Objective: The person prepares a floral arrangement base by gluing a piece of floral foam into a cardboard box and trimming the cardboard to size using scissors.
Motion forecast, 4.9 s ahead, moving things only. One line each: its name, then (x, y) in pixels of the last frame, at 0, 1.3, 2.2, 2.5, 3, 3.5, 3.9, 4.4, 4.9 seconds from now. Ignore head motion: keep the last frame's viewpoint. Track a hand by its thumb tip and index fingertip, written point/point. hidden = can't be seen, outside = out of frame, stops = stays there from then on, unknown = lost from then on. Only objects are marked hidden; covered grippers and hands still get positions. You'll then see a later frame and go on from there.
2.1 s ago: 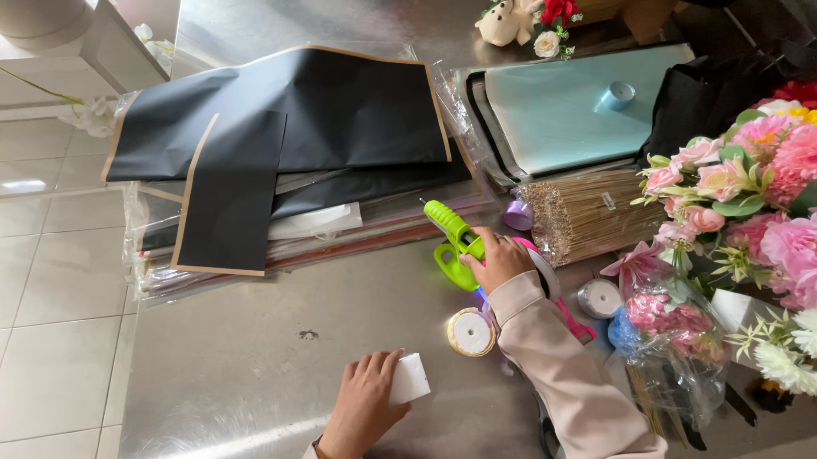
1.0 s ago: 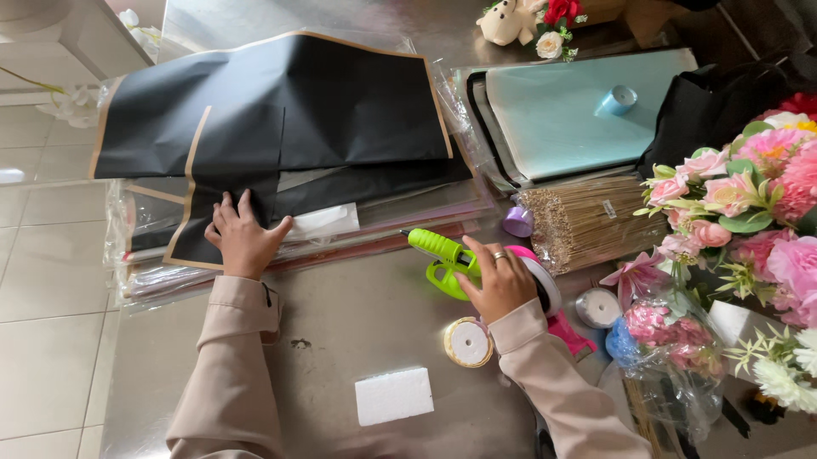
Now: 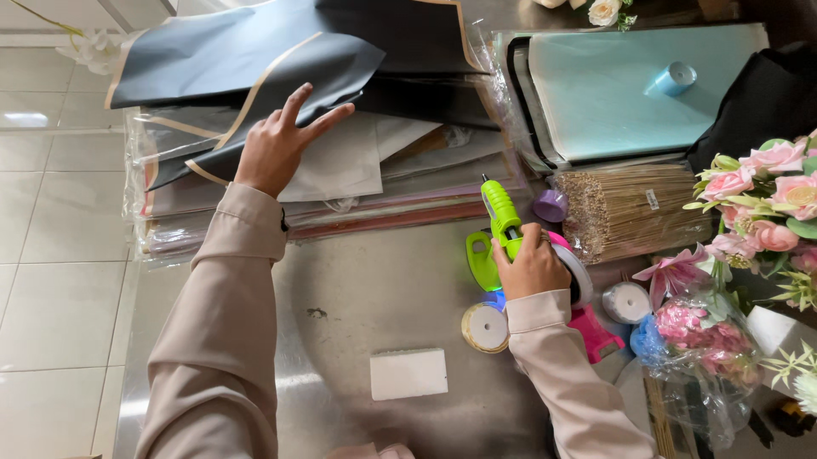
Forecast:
green glue gun: (499, 226) (486, 259) stops
small black gold-edged wrapping sheet: (291, 105) (260, 78) (260, 62) (258, 60) (276, 107) (289, 97) (295, 100) (308, 118) (281, 164)
large black gold-edged wrapping sheet: (287, 38) (215, 38) (208, 22) (220, 14) (263, 11) (268, 4) (280, 6) (283, 5) (257, 35)
black wrapping sheets in clear plastic: (402, 102) (166, 113) (146, 89) (142, 95) (175, 105) (190, 96) (200, 101) (206, 103) (183, 209)
white wrapping paper sheet: (342, 156) (334, 70) (328, 96) (329, 86) (333, 82) (312, 109) (312, 114) (337, 146) (367, 151)
plastic bag of brown cardboard scraps: (428, 144) (428, 144) (355, 137) (356, 132) (368, 115) (378, 121) (376, 133) (395, 152) (393, 165)
brown cardboard sheet: hidden hidden hidden hidden hidden hidden (295, 179) (350, 268) (353, 353)
blue printed cardboard piece: hidden hidden hidden hidden hidden hidden hidden (335, 217) (321, 205)
left hand: (303, 128)/(348, 113) (280, 96)/(286, 76) (265, 92)/(282, 69) (263, 90)/(281, 74) (320, 149)/(339, 133) (361, 141)/(370, 137) (355, 192)/(355, 195) (336, 321)/(330, 309) (197, 403)/(208, 394)
right hand: (494, 251)/(525, 238) (369, 168)/(331, 127) (368, 162)/(312, 148) (349, 160)/(317, 136) (379, 112)/(337, 102) (377, 130)/(338, 112) (378, 139)/(329, 111) (393, 195)/(379, 160) (461, 370)/(503, 261)

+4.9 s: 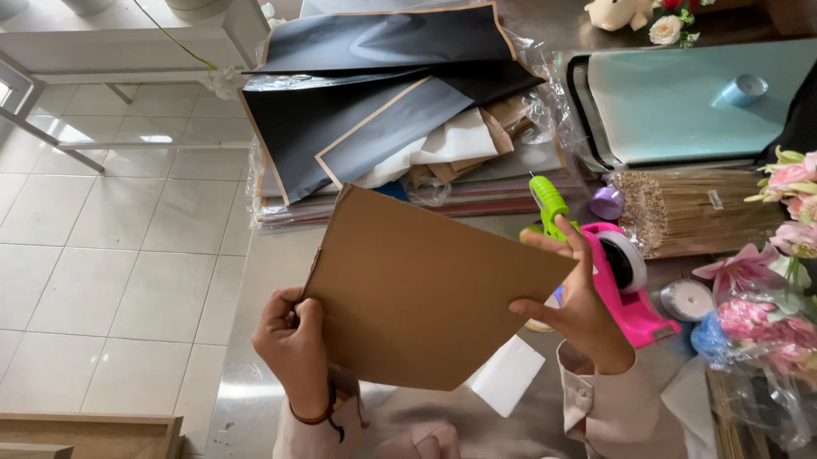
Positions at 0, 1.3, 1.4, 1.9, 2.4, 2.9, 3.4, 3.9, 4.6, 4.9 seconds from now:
white foam block: (508, 375) (513, 394) (514, 383) (446, 391) (453, 401) (459, 396) (443, 400) (439, 423) (372, 384) (384, 380)
brown cardboard sheet: (428, 291) (368, 308) (365, 304) (391, 299) (388, 305) (384, 299) (357, 319) (385, 345) (452, 341) (470, 348)
left hand: (305, 317)/(314, 311) (356, 370)/(314, 353) (353, 372)/(306, 352) (387, 370)/(391, 357) (382, 357)/(377, 323) (380, 351)/(379, 320) (353, 384)/(364, 348) (478, 449)/(387, 392) (371, 376)/(384, 352) (389, 373)/(401, 353)
right hand: (519, 313)/(560, 226) (510, 427)/(540, 364) (512, 418)/(546, 352) (439, 441)/(456, 360) (459, 450)/(459, 366) (460, 451)/(476, 368) (454, 457)/(468, 416) outside/(471, 447) (428, 455)/(443, 402) (412, 429)/(404, 394)

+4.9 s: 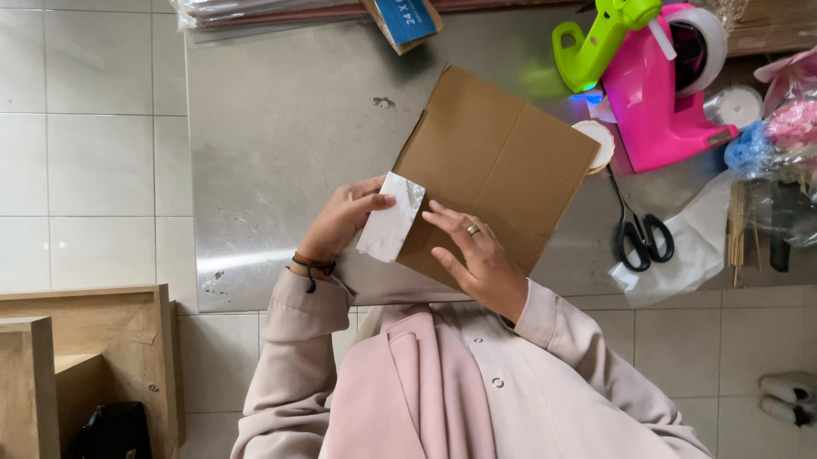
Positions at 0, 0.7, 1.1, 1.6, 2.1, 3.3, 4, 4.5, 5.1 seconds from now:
white foam block: (391, 218) (339, 232) (328, 241) (369, 237) (390, 244) (403, 283) (392, 228) (394, 243) (405, 235)
brown cardboard sheet: (493, 172) (435, 200) (464, 221) (448, 201) (472, 186) (501, 169) (535, 144) (524, 180) (430, 122)
left hand: (401, 205)/(408, 188) (340, 218)/(343, 198) (312, 220)/(338, 222) (379, 225)/(380, 201) (401, 244)/(388, 204) (395, 316)/(370, 248) (364, 209)/(392, 205) (364, 219)/(394, 203) (410, 247)/(380, 196)
right hand: (435, 257)/(424, 223) (484, 225)/(493, 198) (584, 179)/(584, 163) (558, 205)/(582, 179) (400, 264)/(430, 210) (429, 338)/(459, 252) (598, 409)/(614, 394) (684, 420)/(683, 354) (384, 303)/(441, 215)

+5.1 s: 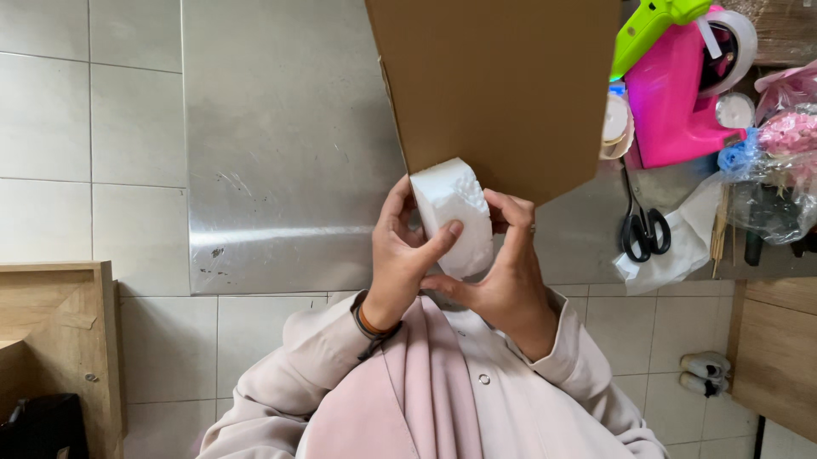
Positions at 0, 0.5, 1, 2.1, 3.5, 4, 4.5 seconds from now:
white foam block: (453, 217) (474, 215) (455, 239) (440, 233) (436, 219) (444, 213) (433, 206)
brown cardboard sheet: (495, 96) (475, 116) (496, 123) (500, 151) (502, 165) stops
black-handled scissors: (640, 219) (640, 219) (640, 219) (640, 219) (640, 219) (640, 219) (689, 218)
left hand: (461, 230)/(420, 173) (416, 210)/(418, 175) (406, 214)/(428, 188) (382, 204)/(430, 190) (434, 242)/(421, 186) (450, 239)/(416, 178) (443, 246)/(413, 187)
right hand: (427, 289)/(496, 197) (518, 214)/(488, 194) (485, 251)/(483, 219) (422, 289)/(451, 225) (439, 262)/(428, 215) (608, 207)/(657, 181) (655, 242)/(648, 242)

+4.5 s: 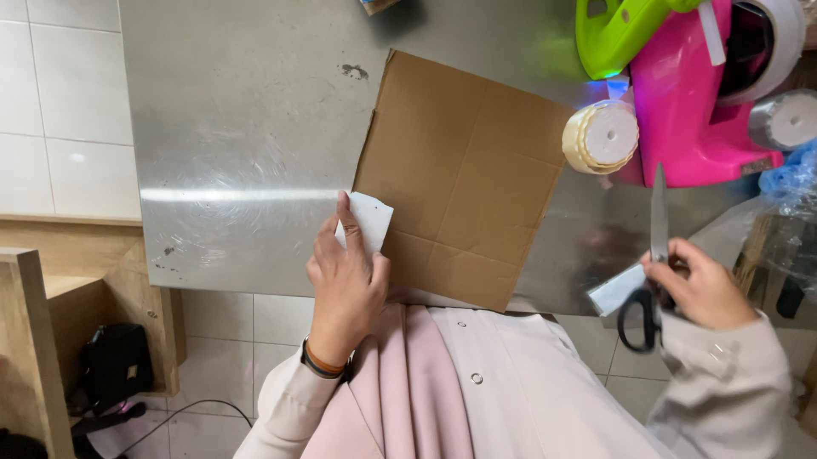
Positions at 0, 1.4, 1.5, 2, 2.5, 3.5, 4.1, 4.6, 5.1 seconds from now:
black-handled scissors: (654, 268) (380, 202) (376, 200) (405, 210) (438, 221) (509, 247) (487, 240) (473, 235) (511, 248)
left hand: (375, 265)/(341, 204) (371, 240)/(331, 207) (369, 241)/(333, 207) (363, 248)/(333, 207) (359, 273)/(336, 208) (358, 272)/(335, 207) (377, 238)/(336, 207) (377, 245)/(337, 206) (381, 236)/(335, 206)
right hand: (650, 272)/(645, 269) (403, 214)/(399, 215) (399, 216)/(398, 216) (428, 224)/(428, 226) (466, 236)/(464, 234) (535, 265)/(523, 254) (511, 253)/(499, 244) (498, 246)/(488, 236) (537, 262)/(523, 250)

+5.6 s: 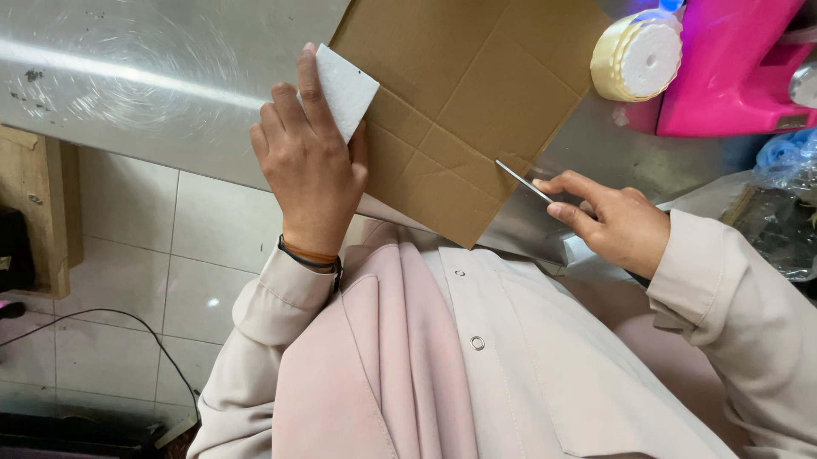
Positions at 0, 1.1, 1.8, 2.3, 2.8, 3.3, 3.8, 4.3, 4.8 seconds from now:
white foam block: (343, 92) (353, 103) (354, 106) (332, 123) (321, 126) (332, 107) (343, 106) (476, 145) (554, 259)
brown cardboard sheet: (460, 96) (466, 82) (460, 88) (445, 145) (476, 114) (489, 38) (476, 27) outside (412, 14)
black-handled scissors: (536, 191) (689, 196) stops
left hand: (346, 130)/(304, 60) (361, 115)/(327, 74) (362, 114)/(334, 77) (357, 131)/(337, 53) (345, 131)/(332, 50) (359, 82)/(338, 11) (363, 76)/(349, 37) (349, 279)/outside unknown
right hand: (557, 214)/(543, 201) (571, 98)/(555, 78) outside (414, 104)/(437, 100) (335, 211)/(305, 198) (370, 184)/(326, 193) (361, 175)/(330, 175) (525, 250)/(638, 280) (480, 344)/outside

